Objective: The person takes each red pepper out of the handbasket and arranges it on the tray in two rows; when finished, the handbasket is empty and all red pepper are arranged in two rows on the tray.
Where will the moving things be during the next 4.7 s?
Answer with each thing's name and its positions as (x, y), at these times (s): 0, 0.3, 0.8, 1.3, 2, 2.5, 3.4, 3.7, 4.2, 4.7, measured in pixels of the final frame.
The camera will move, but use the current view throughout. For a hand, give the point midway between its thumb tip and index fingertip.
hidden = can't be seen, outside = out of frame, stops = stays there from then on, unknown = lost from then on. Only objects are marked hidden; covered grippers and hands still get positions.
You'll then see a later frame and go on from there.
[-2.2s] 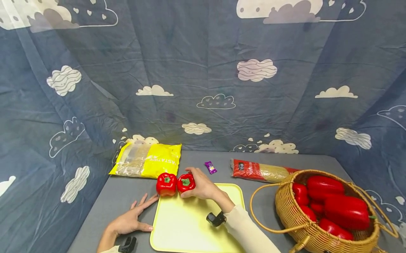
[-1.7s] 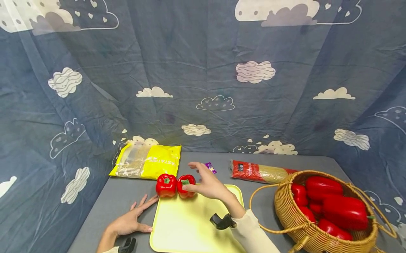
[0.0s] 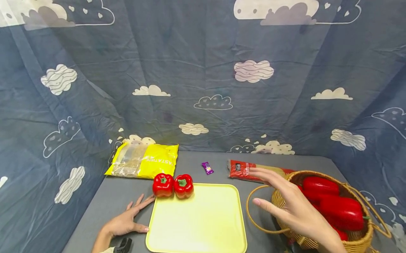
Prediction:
right hand: (255, 186) (274, 192) (304, 191) (328, 194) (339, 196) (339, 197) (337, 199) stops

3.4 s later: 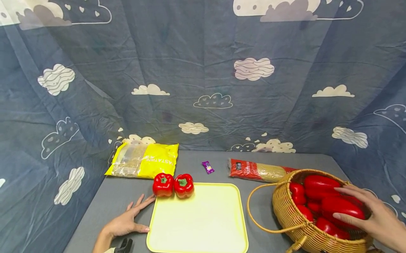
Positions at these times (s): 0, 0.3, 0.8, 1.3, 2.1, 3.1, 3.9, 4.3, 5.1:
red bell pepper: (343, 211) (343, 211) (344, 213) (345, 211) (344, 204) (330, 197) (313, 192) (298, 188) (258, 182)
right hand: (339, 198) (336, 200) (336, 200) (339, 198) (336, 196) (327, 188) (312, 181) (294, 179) (261, 175)

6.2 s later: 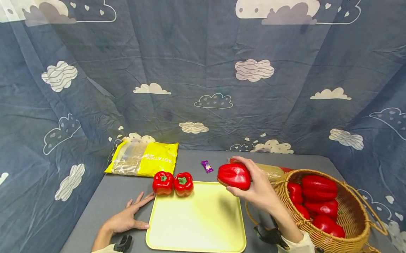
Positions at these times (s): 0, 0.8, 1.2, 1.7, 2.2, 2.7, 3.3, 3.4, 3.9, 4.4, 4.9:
red bell pepper: (234, 176) (215, 178) (210, 177) (208, 178) (204, 182) stops
right hand: (234, 172) (215, 176) (209, 175) (207, 175) (205, 179) stops

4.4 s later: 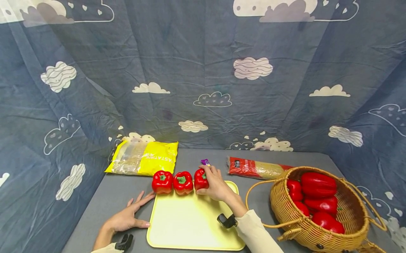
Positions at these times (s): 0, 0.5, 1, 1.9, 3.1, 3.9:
right hand: (204, 178) (204, 178) (204, 178) (207, 174) (231, 170) (270, 170)

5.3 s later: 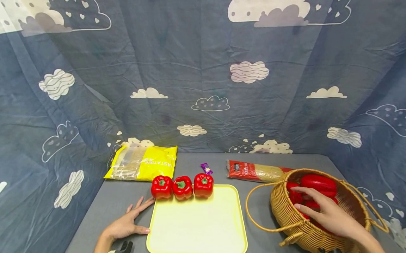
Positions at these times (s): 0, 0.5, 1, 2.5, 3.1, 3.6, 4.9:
red bell pepper: (301, 211) (301, 211) (301, 211) (305, 212) (310, 209) (313, 204) (312, 183)
right hand: (297, 196) (299, 201) (301, 202) (307, 206) (312, 198) (315, 194) (315, 175)

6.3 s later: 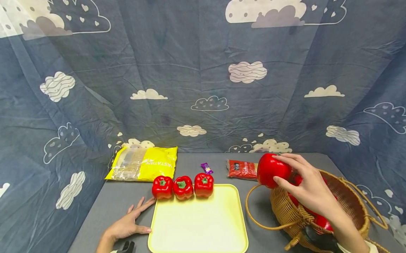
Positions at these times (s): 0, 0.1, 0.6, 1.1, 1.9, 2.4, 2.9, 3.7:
red bell pepper: (274, 171) (272, 171) (260, 172) (248, 176) (231, 180) (228, 183) (226, 183) (224, 183)
right hand: (278, 168) (275, 167) (264, 169) (253, 174) (235, 177) (232, 180) stops

